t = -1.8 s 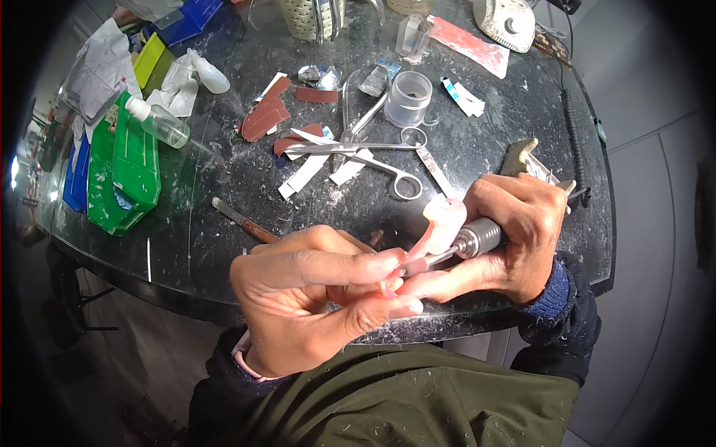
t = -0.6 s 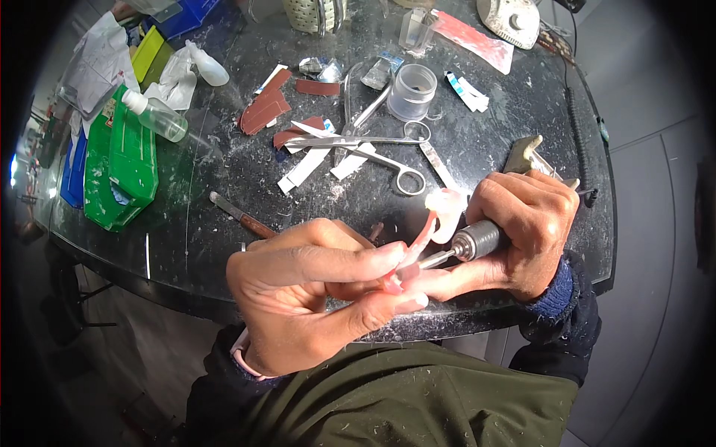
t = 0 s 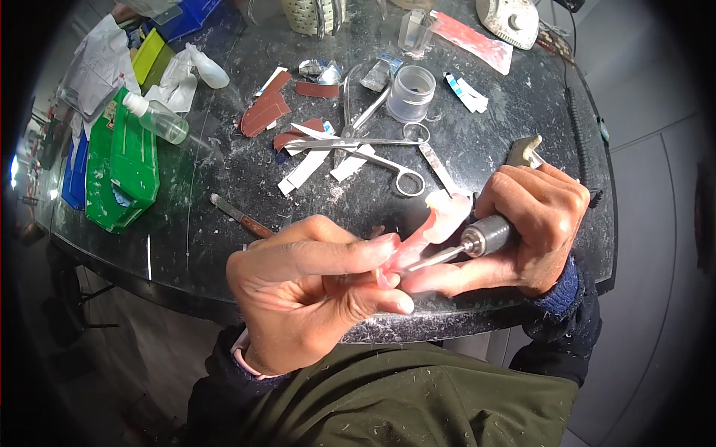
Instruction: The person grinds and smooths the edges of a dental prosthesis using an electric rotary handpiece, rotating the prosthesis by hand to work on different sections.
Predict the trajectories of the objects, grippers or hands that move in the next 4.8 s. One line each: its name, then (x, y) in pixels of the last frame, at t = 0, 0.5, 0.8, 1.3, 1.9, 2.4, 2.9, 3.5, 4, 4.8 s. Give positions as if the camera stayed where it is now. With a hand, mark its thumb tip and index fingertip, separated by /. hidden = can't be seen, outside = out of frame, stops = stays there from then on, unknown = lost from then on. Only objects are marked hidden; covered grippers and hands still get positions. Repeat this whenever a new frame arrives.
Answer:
pink partial denture: (420, 239) (447, 262) (448, 264) (448, 263) (446, 256) (442, 257) (438, 253) (427, 240) (422, 242) (410, 238)
dark grey rotary handpiece: (491, 234) (486, 254) (487, 254) (487, 250) (486, 248) (484, 251) (487, 241) (487, 233) stops
left hand: (394, 289)/(382, 246) (409, 296)/(412, 272) (413, 297)/(421, 271) (407, 294)/(420, 268) (405, 285)/(417, 257) (405, 289)/(356, 159) (407, 299)/(393, 210) (407, 292)/(408, 243) (407, 303)/(401, 232) (404, 297)/(393, 225)
right hand: (420, 276)/(508, 225) (411, 298)/(499, 236) (436, 279)/(488, 235) (415, 294)/(494, 231) (417, 287)/(496, 229) (418, 292)/(495, 230) (414, 290)/(501, 230) (409, 278)/(508, 229) (409, 281)/(509, 233) (403, 272)/(514, 230)

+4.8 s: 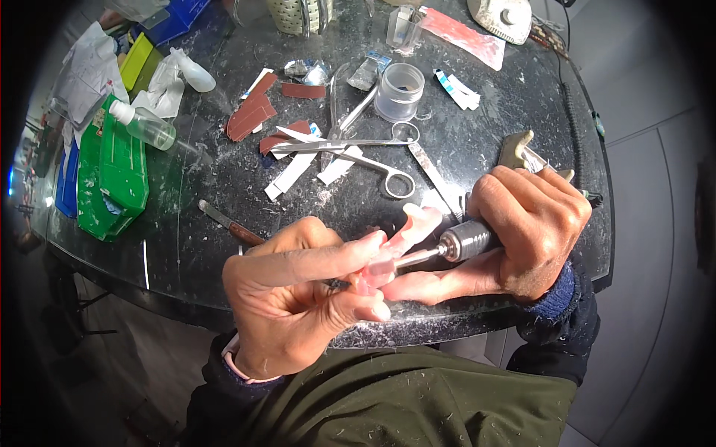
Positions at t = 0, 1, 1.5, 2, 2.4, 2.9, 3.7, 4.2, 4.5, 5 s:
pink partial denture: (396, 245) (386, 239) (382, 240) (371, 240) (370, 240) (375, 242) (381, 241) (385, 248) (376, 246) (396, 264)
dark grey rotary handpiece: (473, 238) (477, 237) (474, 240) (471, 244) (473, 242) (472, 246) (470, 243) (474, 239) (502, 224) (473, 320)
left hand: (391, 306)/(378, 232) (376, 302)/(358, 233) (378, 292)/(365, 232) (367, 302)/(349, 233) (350, 314)/(347, 240) (343, 301)/(356, 236) (356, 311)/(362, 255) (365, 311)/(363, 253) (365, 308)/(358, 246) (381, 270)/(385, 240)
right hand: (392, 277)/(507, 233) (391, 271)/(516, 231) (400, 254)/(512, 229) (401, 270)/(510, 230) (392, 280)/(506, 229) (398, 273)/(494, 209) (396, 287)/(502, 222) (399, 285)/(506, 224) (422, 278)/(516, 206) (445, 273)/(410, 233)

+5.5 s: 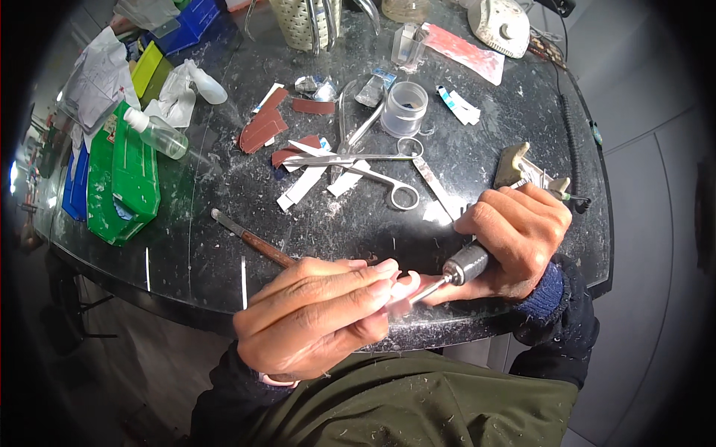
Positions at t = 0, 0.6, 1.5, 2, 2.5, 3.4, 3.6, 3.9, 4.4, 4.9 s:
pink partial denture: (401, 288) (395, 290) (396, 297) (399, 303) (399, 310) (397, 328) (396, 332) (398, 331) (393, 336) (393, 333)
dark grey rotary handpiece: (471, 260) (470, 261) (467, 272) (472, 273) (476, 270) (478, 277) (476, 281) (475, 280) stops
left hand: (389, 292)/(393, 273) (369, 296)/(375, 295) (388, 299)/(375, 302) (388, 318)/(378, 309) (394, 311)/(381, 311) (396, 318)/(392, 309) (394, 322)/(390, 318) (394, 320)/(388, 321) (401, 322)/(384, 328) (390, 316)/(384, 323)
right hand: (407, 281)/(491, 241) (408, 283)/(485, 236) (405, 293)/(478, 233) (408, 294)/(488, 240) (411, 289)/(488, 238) (468, 266)/(484, 229) (475, 270)/(484, 232) (465, 276)/(480, 229) (458, 286)/(474, 237) (437, 290)/(478, 237)

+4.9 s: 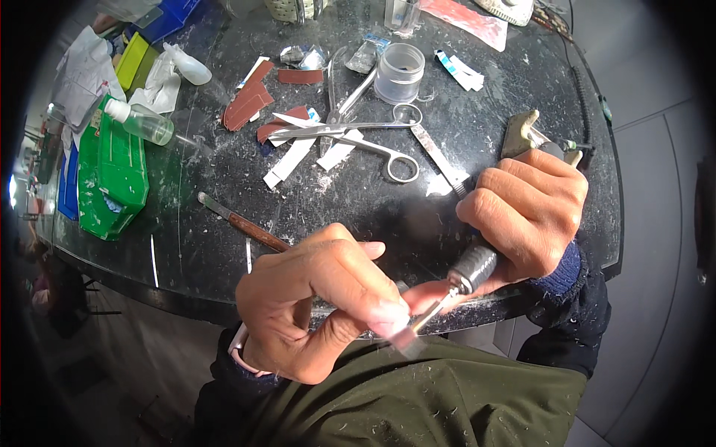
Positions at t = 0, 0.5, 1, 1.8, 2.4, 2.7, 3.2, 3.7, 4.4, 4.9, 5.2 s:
dark grey rotary handpiece: (477, 265) (476, 269) (478, 267) (472, 272) (476, 280) (470, 284) (474, 278) (478, 271) (471, 277) (474, 276) (476, 270)
left hand: (385, 305)/(378, 313) (378, 305)/(386, 295) (381, 306)/(391, 294) (392, 306)/(372, 315) (417, 314)/(355, 319) (418, 319)/(355, 317) (389, 317)/(384, 318) (390, 294)/(364, 322) (387, 301)/(371, 320) (384, 295)/(380, 306) (383, 293)/(378, 297)
right hand: (440, 273)/(485, 213) (434, 274)/(489, 217) (469, 257)/(493, 210) (472, 257)/(483, 216) (468, 266)/(478, 221) (463, 269)/(475, 225) (476, 271)/(477, 220) (462, 260)/(483, 219) (430, 267)/(489, 223) (454, 243)/(493, 215) (415, 269)/(496, 223)

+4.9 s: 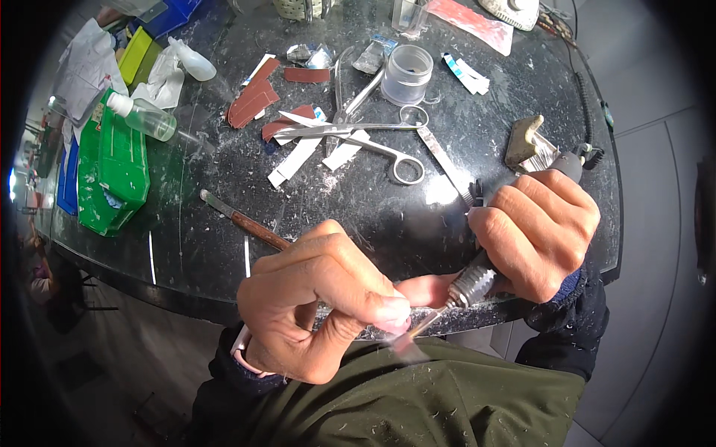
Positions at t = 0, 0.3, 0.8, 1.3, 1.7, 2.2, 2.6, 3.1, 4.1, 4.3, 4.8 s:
pink partial denture: (393, 324) (393, 316) (396, 273) (390, 279) (392, 275) (394, 272) (393, 276) (393, 279) (404, 291) (403, 291) (400, 296)
dark grey rotary handpiece: (478, 278) (481, 273) (465, 319) (473, 326) (475, 331) (471, 331) (466, 331) (468, 335) (464, 328) stops
left hand: (391, 297)/(388, 308) (390, 295)/(386, 299) (390, 279)/(375, 254) (363, 272)/(327, 259) (322, 308)/(338, 261) (358, 310)/(358, 270) (363, 308)/(366, 276) (364, 311)/(346, 268) (371, 344)/(351, 326) (372, 340)/(346, 322) (355, 301)/(326, 281)
right hand: (458, 246)/(498, 218) (420, 271)/(502, 227) (416, 274)/(409, 233) (438, 271)/(421, 248) (440, 249)/(427, 262) (449, 271)/(441, 255) (445, 265)/(437, 255) (437, 250)/(427, 266) (431, 255)/(420, 250) (431, 252)/(420, 252) (447, 266)/(419, 249)

